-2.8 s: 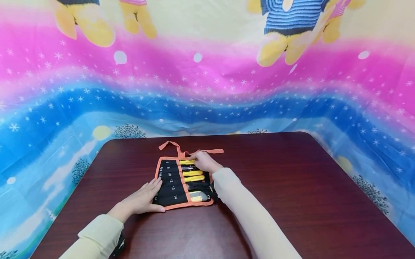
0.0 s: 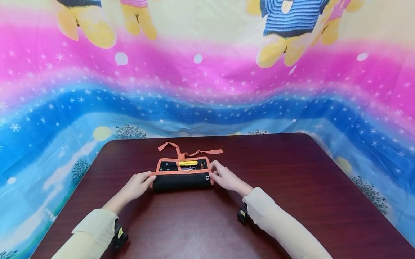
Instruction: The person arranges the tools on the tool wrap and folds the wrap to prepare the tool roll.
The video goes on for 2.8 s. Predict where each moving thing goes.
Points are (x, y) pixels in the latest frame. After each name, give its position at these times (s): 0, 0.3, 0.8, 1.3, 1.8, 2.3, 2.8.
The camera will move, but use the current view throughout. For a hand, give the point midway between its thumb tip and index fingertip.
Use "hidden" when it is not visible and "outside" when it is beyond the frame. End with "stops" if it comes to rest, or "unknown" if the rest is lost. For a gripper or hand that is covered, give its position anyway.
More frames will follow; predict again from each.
left hand: (156, 180) (160, 171) (160, 169) (162, 180) (159, 179) (158, 166) (161, 163)
right hand: (211, 173) (207, 169) (206, 172) (206, 180) (206, 176) (210, 169) (206, 161)

